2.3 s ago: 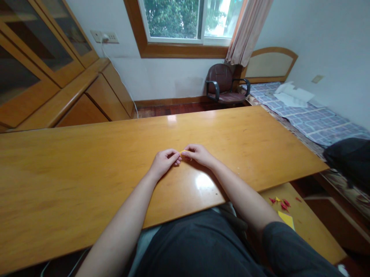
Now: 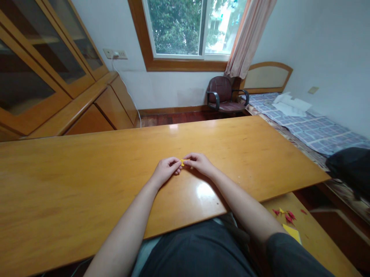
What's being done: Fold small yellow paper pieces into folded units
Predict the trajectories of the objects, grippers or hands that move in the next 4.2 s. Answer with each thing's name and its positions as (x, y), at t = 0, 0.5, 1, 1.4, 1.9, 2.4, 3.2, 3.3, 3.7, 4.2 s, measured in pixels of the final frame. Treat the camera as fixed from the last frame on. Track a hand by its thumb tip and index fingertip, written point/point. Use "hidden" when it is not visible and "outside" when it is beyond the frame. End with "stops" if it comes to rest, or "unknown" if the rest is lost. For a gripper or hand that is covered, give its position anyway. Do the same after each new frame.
left hand: (183, 163)/(182, 167) (182, 162)/(179, 167) (178, 161)/(176, 165) (171, 156)/(170, 159) (179, 162)/(178, 162) (175, 161)/(178, 161) (180, 161)/(179, 161) (182, 163)/(180, 164) stops
right hand: (184, 162)/(183, 162) (185, 160)/(184, 157) (186, 159)/(186, 157) (187, 157)/(185, 155) (183, 161)/(182, 160) (185, 159)/(185, 159) stops

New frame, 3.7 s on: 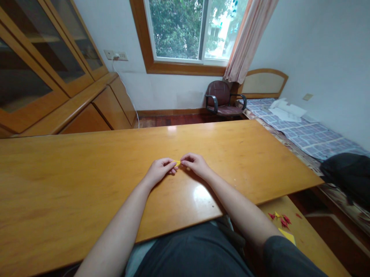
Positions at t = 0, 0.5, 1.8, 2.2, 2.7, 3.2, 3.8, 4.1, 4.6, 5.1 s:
left hand: (177, 163)/(177, 168) (176, 162)/(176, 167) (173, 159)/(172, 163) (177, 164)/(176, 164) (174, 163)/(175, 163) (174, 164)/(175, 157) stops

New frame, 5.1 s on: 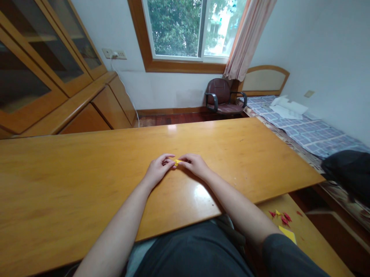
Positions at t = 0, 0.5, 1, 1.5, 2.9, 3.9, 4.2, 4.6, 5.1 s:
left hand: (175, 162)/(174, 157) (176, 164)/(175, 158) (175, 163)/(175, 158) (175, 163)/(174, 159) (176, 164)/(177, 161) (175, 164)/(177, 164) (175, 164)/(177, 164) (173, 161)/(173, 163) (176, 163)/(175, 165)

